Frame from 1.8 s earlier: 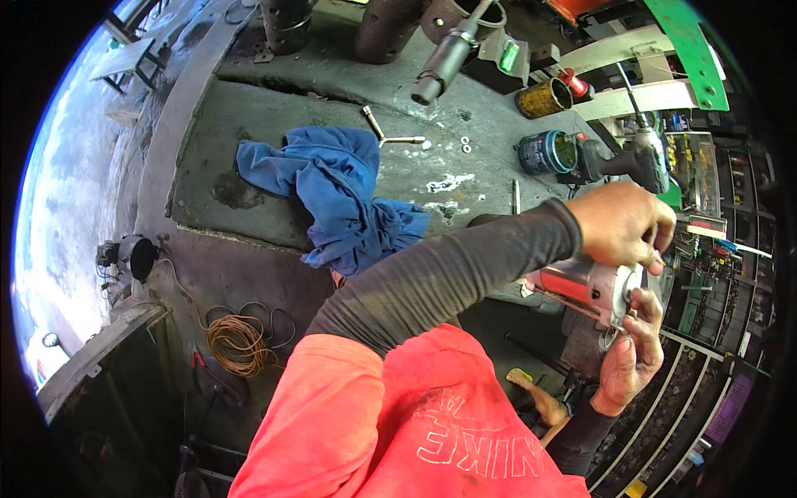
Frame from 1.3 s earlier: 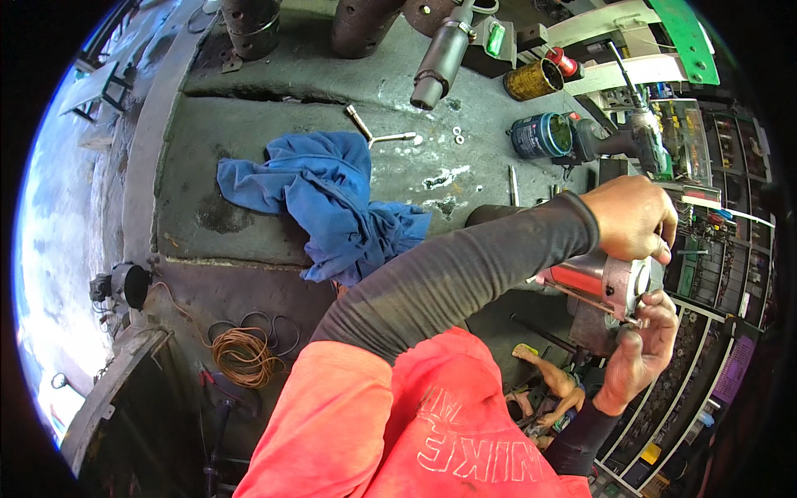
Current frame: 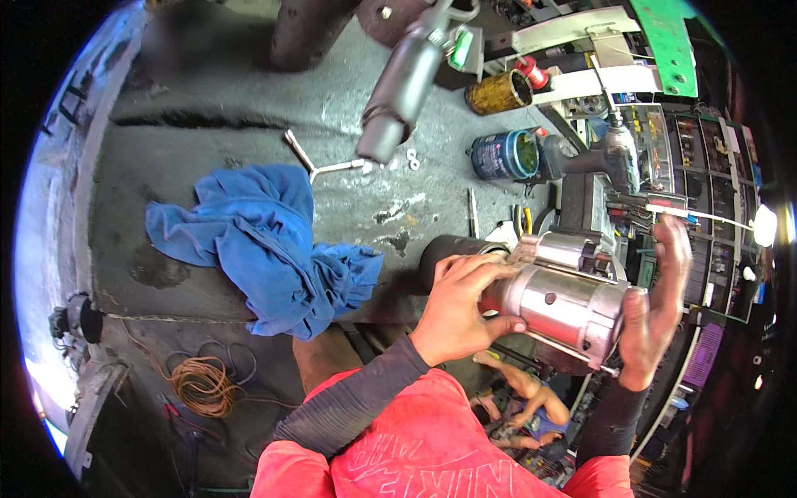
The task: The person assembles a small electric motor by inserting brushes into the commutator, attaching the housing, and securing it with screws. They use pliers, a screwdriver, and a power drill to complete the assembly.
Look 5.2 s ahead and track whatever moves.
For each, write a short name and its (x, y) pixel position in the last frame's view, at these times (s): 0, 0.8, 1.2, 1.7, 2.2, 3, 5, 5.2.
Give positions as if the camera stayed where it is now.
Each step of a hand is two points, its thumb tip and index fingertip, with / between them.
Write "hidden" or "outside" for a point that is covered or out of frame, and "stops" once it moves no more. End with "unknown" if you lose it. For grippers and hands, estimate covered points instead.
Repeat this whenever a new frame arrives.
silver starter motor: (560, 299) (561, 298) (570, 298) (560, 299) (558, 299) (520, 286) (544, 298) (523, 293)
yellow-handled long-nose pliers: (522, 220) (522, 220) (522, 220) (522, 220) (522, 220) (522, 220) (636, 326) (652, 341)
left hand: (518, 329)/(514, 271) (503, 307)/(518, 259) (505, 304)/(520, 261) (493, 302)/(515, 260) (491, 314)/(508, 258) (504, 293)/(492, 228) (565, 339)/(536, 238) (542, 325)/(524, 240)
right hand: (652, 286)/(682, 219) (570, 341)/(635, 301) (587, 344)/(639, 311) (566, 342)/(640, 308) (546, 337)/(623, 303) (508, 261)/(520, 250) (636, 338)/(624, 336) (643, 353)/(627, 346)

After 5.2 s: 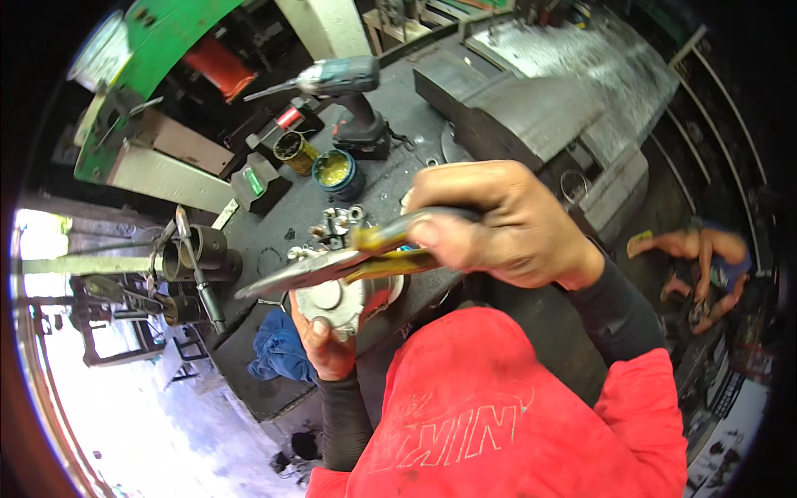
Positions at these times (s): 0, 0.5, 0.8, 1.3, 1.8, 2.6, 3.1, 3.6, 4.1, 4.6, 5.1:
silver starter motor: (341, 289) (331, 291) (317, 299) (342, 290) (350, 267) (347, 279) stops
yellow-handled long-nose pliers: (355, 259) (435, 197) stops
left hand: (311, 322)/(306, 268) (229, 287)/(257, 260) (235, 304)/(257, 284) (261, 300)/(267, 291) (298, 265)/(296, 247) (666, 200)/(649, 148) (640, 216)/(628, 203) (610, 133)/(596, 128) (635, 123)/(622, 125) (643, 130)/(630, 131) (662, 119)/(648, 112)
right hand: (403, 261)/(430, 249) (436, 217)/(445, 212) (405, 257)/(403, 243) (403, 249)/(400, 231) (428, 263)/(423, 245) (566, 332)/(567, 334) (655, 207)/(652, 198) outside outside unknown

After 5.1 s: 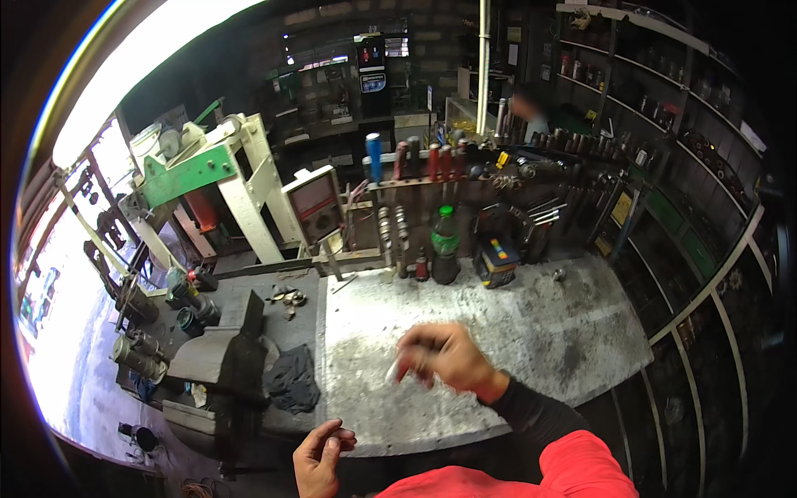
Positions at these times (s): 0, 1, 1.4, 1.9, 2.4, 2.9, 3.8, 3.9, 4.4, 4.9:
cordless impact driver: (189, 296) (189, 296) (189, 296) (220, 289) (139, 324) (121, 371) (129, 367) (129, 365) (127, 369) (123, 372)
long socket extension bar: (173, 261) (173, 261) (173, 261) (190, 255) (112, 290) (134, 314) (163, 340) stops
small chrome socket: (394, 371) (139, 446) (116, 402) (113, 336) hidden hidden (120, 337) (120, 340) hidden hidden
left hand: (335, 441)/(340, 425) (132, 441)/(137, 438) (115, 392)/(119, 392) (111, 333)/(115, 328) (133, 287)/(132, 283) (179, 323)/(179, 321) (115, 336)/(123, 337) (114, 338)/(123, 341) (112, 339)/(129, 354) (131, 347)/(141, 361)
right hand: (400, 354)/(398, 361) (157, 431)/(159, 430) (200, 327)/(205, 323) (231, 287)/(237, 274) (161, 329)/(167, 310) (149, 353)/(155, 336) (147, 351)/(151, 335) (146, 351)/(150, 336) (145, 355)/(149, 340) (144, 361)/(148, 347)

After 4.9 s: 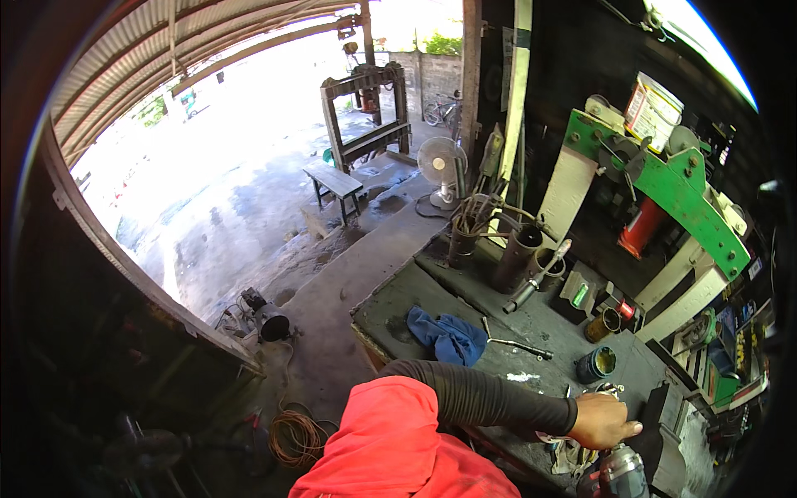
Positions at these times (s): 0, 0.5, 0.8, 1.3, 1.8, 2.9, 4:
silver starter motor: (585, 405) (585, 405) (584, 410) (581, 419) (585, 420) (590, 427) (590, 418)
cordless impact driver: (620, 476) (652, 451) (652, 484) (683, 433) (679, 396) (665, 387) (653, 435)
small chrome socket: hidden hidden hidden (632, 414) (628, 392) (617, 396) (594, 442)
left hand: (632, 430)/(598, 433) (646, 443)/(636, 449) (635, 442)/(651, 432) (615, 410)/(656, 397) (597, 401)/(640, 375) (598, 436)/(620, 381) (555, 451)/(603, 435)
right hand: (612, 443)/(628, 426) (617, 427)/(633, 408) (641, 481)/(660, 456) (650, 467)/(658, 447) (661, 439)/(661, 417) (660, 435)/(658, 418) outside/(652, 451)

